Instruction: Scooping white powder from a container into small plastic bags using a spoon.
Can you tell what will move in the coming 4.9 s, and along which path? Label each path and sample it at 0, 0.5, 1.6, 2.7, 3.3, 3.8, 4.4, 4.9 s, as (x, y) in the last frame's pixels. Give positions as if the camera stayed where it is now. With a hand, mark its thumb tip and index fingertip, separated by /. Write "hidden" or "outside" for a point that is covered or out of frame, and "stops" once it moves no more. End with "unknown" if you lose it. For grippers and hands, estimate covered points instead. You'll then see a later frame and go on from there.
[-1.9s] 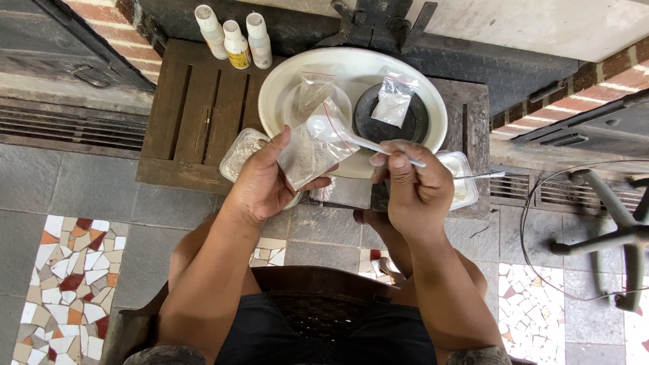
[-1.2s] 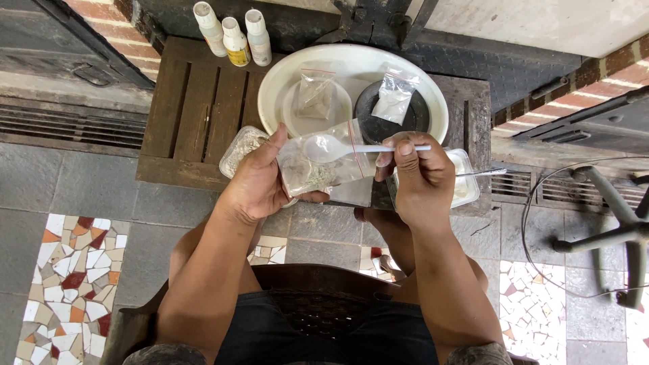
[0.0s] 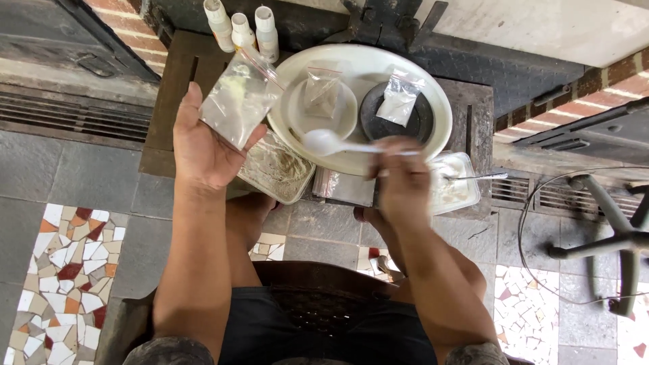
small clear zip bag: (241, 99) (250, 102) (260, 107) (292, 136) (309, 146) (315, 147) (266, 108) (272, 105)
white plastic spoon: (360, 148) (295, 178) (372, 156) (391, 139) (368, 148) (372, 142) (398, 131) (288, 182)
left hand: (192, 82)/(242, 87) (195, 85)/(249, 94) (212, 82)/(257, 94) (253, 97)/(296, 117) (264, 100)/(316, 123) (274, 107)/(326, 128) (217, 87)/(272, 91) (221, 94)/(270, 95)
right hand: (394, 145)/(383, 151) (300, 184)/(300, 181) (421, 155)/(406, 163) (435, 143)/(414, 142) (395, 156)/(380, 154) (408, 149)/(388, 145) (449, 151)/(430, 145) (294, 196)/(293, 194)

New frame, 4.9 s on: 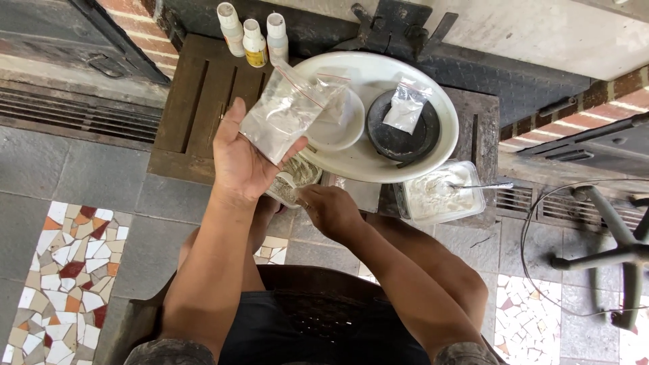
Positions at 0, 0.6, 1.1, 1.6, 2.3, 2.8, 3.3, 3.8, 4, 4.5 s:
small clear zip bag: (283, 111) (343, 159) (366, 160) (356, 162) (356, 156) (352, 158) stops
white plastic spoon: (294, 187) hidden hidden hidden (310, 202) stops
left hand: (233, 98)/(280, 100) (316, 128)/(353, 142) (334, 148)/(356, 153) (335, 145)/(345, 155) (331, 154)/(336, 155) (340, 167)/(338, 156) (328, 148)/(327, 149) (322, 131)/(341, 152) (323, 156)/(330, 156) (329, 137)/(345, 150)
right hand: (299, 200)/(298, 198) (376, 160)/(381, 152) (386, 156)/(385, 163) (390, 150)/(390, 159) (398, 147)/(391, 156) (398, 155)/(389, 162) (374, 163)/(375, 167) (389, 151)/(382, 161) (395, 151)/(383, 159) (386, 157)/(377, 163)

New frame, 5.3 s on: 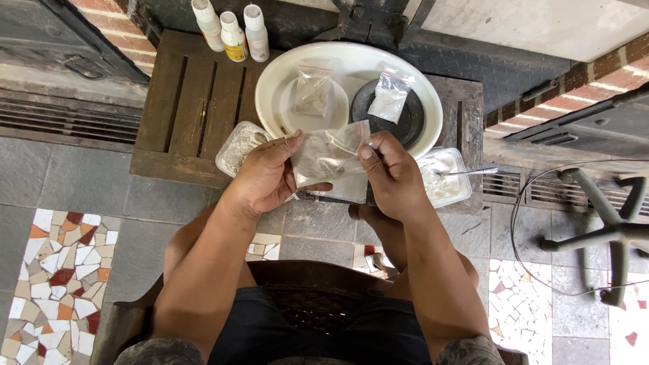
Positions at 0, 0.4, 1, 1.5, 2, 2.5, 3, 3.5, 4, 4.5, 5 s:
small clear zip bag: (331, 153) (333, 152) (343, 168) (349, 149) (329, 146) (325, 150) (325, 146) (318, 142) (266, 105) stops
white plastic spoon: (294, 195) (294, 195) (294, 195) (294, 195) (294, 195) (294, 195) (294, 195) (294, 195) (294, 195) (280, 183) (285, 173)
left hand: (302, 125)/(327, 138) (307, 132)/(326, 138) (329, 175)/(335, 171) (316, 151)/(328, 148) (321, 144)/(320, 135) (317, 138)/(318, 140) (312, 137)/(315, 139) (302, 130)/(307, 131) (248, 102)/(254, 106) stops
right hand: (369, 147)/(362, 157) (372, 145)/(368, 155) (371, 146)/(369, 153) (389, 135)/(389, 139) (350, 157)/(346, 143) (343, 167)/(339, 158) (347, 166)/(349, 151) (386, 154)/(374, 140) (286, 215)/(294, 184) (288, 196)/(288, 199) (294, 179)/(296, 176)

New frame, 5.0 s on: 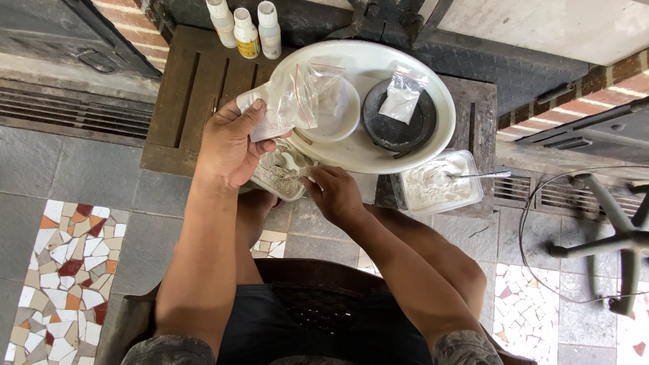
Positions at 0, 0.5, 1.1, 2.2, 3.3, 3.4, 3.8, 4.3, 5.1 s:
small clear zip bag: (279, 103) (281, 103) (271, 100) (301, 123) (320, 134) (321, 133) (321, 135) stops
white plastic spoon: (301, 172) (298, 166) (315, 157) (403, 133) (383, 132) (385, 131) (388, 133) (375, 139) (380, 139)
left hand: (261, 100)/(268, 103) (260, 101)/(268, 103) (251, 96)/(260, 97) (282, 114)/(287, 118) (284, 112)/(304, 116) (284, 112)/(306, 117) (284, 112)/(308, 118) (282, 112)/(316, 118) (287, 116)/(311, 120)
right hand: (303, 178)/(305, 175) (297, 174)/(300, 169) (336, 161)/(332, 159) (429, 145)/(419, 140) (404, 147)/(391, 142) (405, 147)/(393, 141) (406, 147)/(392, 142) (403, 143)/(389, 141) (408, 137)/(391, 136)

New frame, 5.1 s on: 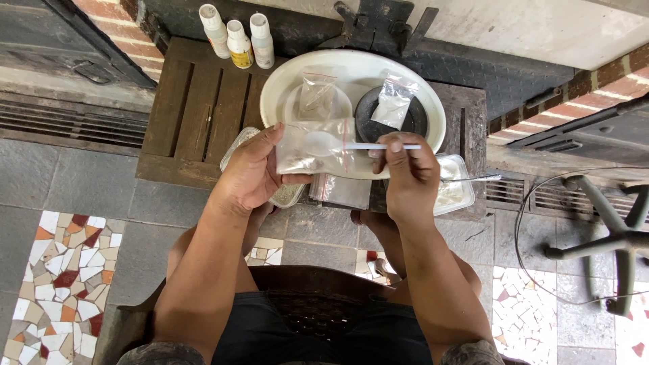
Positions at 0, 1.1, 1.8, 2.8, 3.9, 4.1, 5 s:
small clear zip bag: (314, 146) (255, 102) (257, 103) (286, 124) (307, 143) (307, 143) (265, 107)
white plastic spoon: (362, 146) (289, 180) (292, 171) (388, 140) (356, 143) (358, 141) (388, 139)
left hand: (279, 123)/(303, 126) (215, 94)/(235, 103) (218, 97)/(238, 104) (254, 108)/(274, 115) (273, 119)/(300, 128) (271, 120)/(299, 129) (219, 96)/(260, 100)
right hand: (397, 142)/(381, 142) (290, 186)/(291, 181) (294, 177)/(294, 173) (441, 150)/(424, 148) (389, 151)/(380, 148) (394, 145)/(380, 143) (433, 142)/(425, 145)

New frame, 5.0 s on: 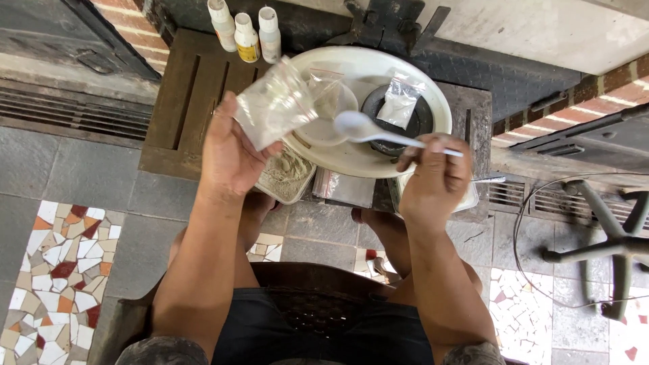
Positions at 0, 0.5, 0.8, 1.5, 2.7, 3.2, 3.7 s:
small clear zip bag: (273, 103) (285, 110) (322, 138) (348, 150) (351, 156) (347, 168) (349, 166)
white plastic spoon: (396, 139) (291, 181) (300, 185) hidden hidden hidden hidden
left hand: (227, 91)/(268, 96) (236, 98)/(274, 104) (289, 120)/(312, 124) (336, 164)/(341, 154) (345, 174)/(344, 159) (345, 185)/(346, 176) (346, 165)/(350, 167)
right hand: (441, 143)/(432, 146) (294, 202)/(299, 187) (378, 153)/(378, 136) (379, 145)/(374, 148) (378, 149)/(374, 151) (367, 153)/(368, 156) (370, 153)/(367, 139)

